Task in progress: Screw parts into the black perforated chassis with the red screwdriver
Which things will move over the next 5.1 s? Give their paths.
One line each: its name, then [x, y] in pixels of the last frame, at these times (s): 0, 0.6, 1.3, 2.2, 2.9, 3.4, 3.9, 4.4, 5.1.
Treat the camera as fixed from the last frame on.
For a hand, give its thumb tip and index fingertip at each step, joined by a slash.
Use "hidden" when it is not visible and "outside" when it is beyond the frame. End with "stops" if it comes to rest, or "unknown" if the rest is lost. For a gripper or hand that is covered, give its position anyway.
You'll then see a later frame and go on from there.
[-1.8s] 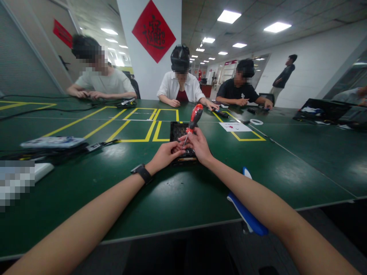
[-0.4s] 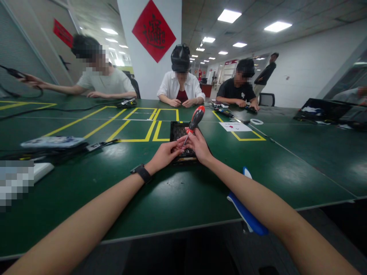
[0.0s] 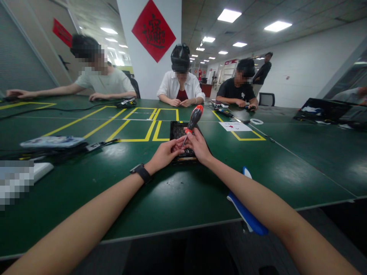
left hand: [183, 151]/[183, 146] [183, 151]/[183, 149] [183, 151]/[182, 149] [182, 150]/[182, 150] [183, 151]/[181, 151] [183, 150]/[183, 150] [183, 152]/[181, 151] [185, 152]/[185, 137] [185, 152]/[185, 137]

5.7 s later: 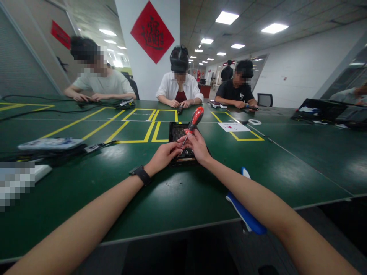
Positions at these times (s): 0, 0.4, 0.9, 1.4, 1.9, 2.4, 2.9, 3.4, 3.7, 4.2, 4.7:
red and black screwdriver: [193, 125] [192, 125] [195, 126] [191, 125] [193, 124] [193, 124] [192, 124] [191, 124] [192, 123] [192, 124] [207, 116]
left hand: [182, 151]/[182, 151] [183, 152]/[184, 146] [184, 153]/[180, 152] [182, 151]/[181, 151] [184, 152]/[181, 151] [181, 150]/[182, 151] [184, 153]/[181, 151] [183, 152]/[181, 151] [185, 153]/[181, 152] [182, 151]/[182, 151] [174, 144]/[174, 141]
right hand: [188, 133]/[185, 131] [188, 133]/[184, 130] [187, 133]/[185, 131] [187, 134]/[185, 130] [188, 134]/[189, 131] [189, 132]/[188, 130] [188, 133]/[189, 131] [188, 133]/[185, 130] [188, 133]/[188, 132] [190, 132]/[186, 129] [206, 122]/[202, 122]

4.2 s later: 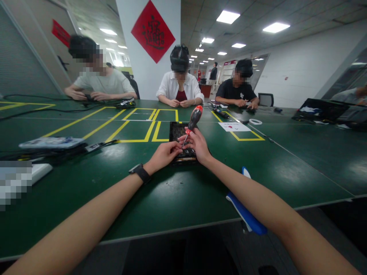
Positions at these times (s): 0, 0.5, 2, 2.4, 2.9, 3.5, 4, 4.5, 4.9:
red and black screwdriver: [192, 124] [208, 115] [206, 137] stops
left hand: [182, 151]/[182, 151] [174, 144]/[174, 141] [170, 148]/[173, 141] stops
right hand: [191, 131]/[186, 129] [206, 122]/[202, 122] [198, 147]/[193, 148] [197, 145]/[194, 146] [191, 154]/[189, 156] [190, 154]/[190, 157] [190, 153]/[188, 153] [190, 153]/[187, 154] [192, 157]/[187, 155]

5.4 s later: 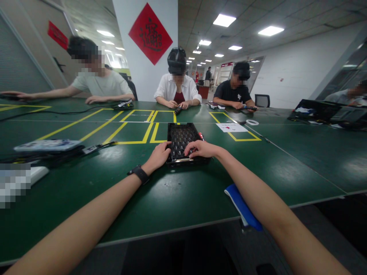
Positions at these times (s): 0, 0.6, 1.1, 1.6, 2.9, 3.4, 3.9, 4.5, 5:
red and black screwdriver: [202, 138] [202, 138] [202, 139] [210, 128] [204, 118] [208, 119] [205, 115] [202, 115] [201, 113]
left hand: [169, 149]/[171, 142] [169, 149]/[172, 142] [179, 150]/[184, 148] [182, 154]/[189, 155] [194, 151]/[189, 150] [194, 150]/[191, 148] [192, 150]/[190, 150] stops
right hand: [190, 158]/[186, 156] [190, 158]/[185, 155] [203, 142]/[207, 142] [209, 124]/[206, 130] [200, 128]/[198, 128] [202, 128]/[198, 126] [200, 127]/[198, 126] [197, 129]/[194, 126] [197, 129]/[194, 127]

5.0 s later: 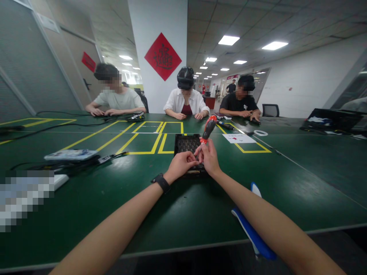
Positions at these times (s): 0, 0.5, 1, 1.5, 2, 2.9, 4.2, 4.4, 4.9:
red and black screwdriver: [206, 134] [204, 134] [206, 134] [205, 135] [204, 135] [204, 135] [207, 134] [215, 133] [206, 135]
left hand: [199, 163]/[195, 162] [198, 162]/[197, 162] [197, 160]/[199, 162] [198, 163]/[196, 162] [199, 165]/[196, 162] [197, 162]/[195, 162] [195, 156]/[196, 157] [179, 155]/[182, 149] [172, 157]/[176, 153]
right hand: [203, 143]/[200, 140] [203, 143]/[199, 141] [205, 143]/[201, 141] [203, 144]/[200, 142] [202, 144]/[199, 140] [201, 145]/[198, 141] [206, 143]/[201, 140] [211, 140]/[208, 138] [204, 143]/[201, 140]

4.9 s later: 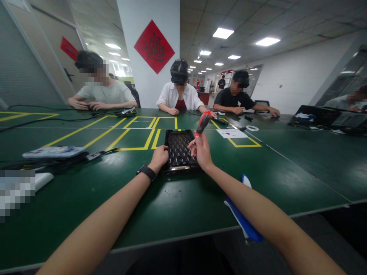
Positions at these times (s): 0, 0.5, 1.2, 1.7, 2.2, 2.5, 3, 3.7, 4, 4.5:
left hand: [166, 152]/[170, 148] [173, 146]/[177, 143] [189, 155]/[188, 155] [189, 156]/[187, 155] [190, 158]/[188, 156] [189, 158]/[188, 158] [189, 159]/[186, 157] [190, 158]/[190, 158] [190, 159]/[187, 157] [190, 158]/[187, 158]

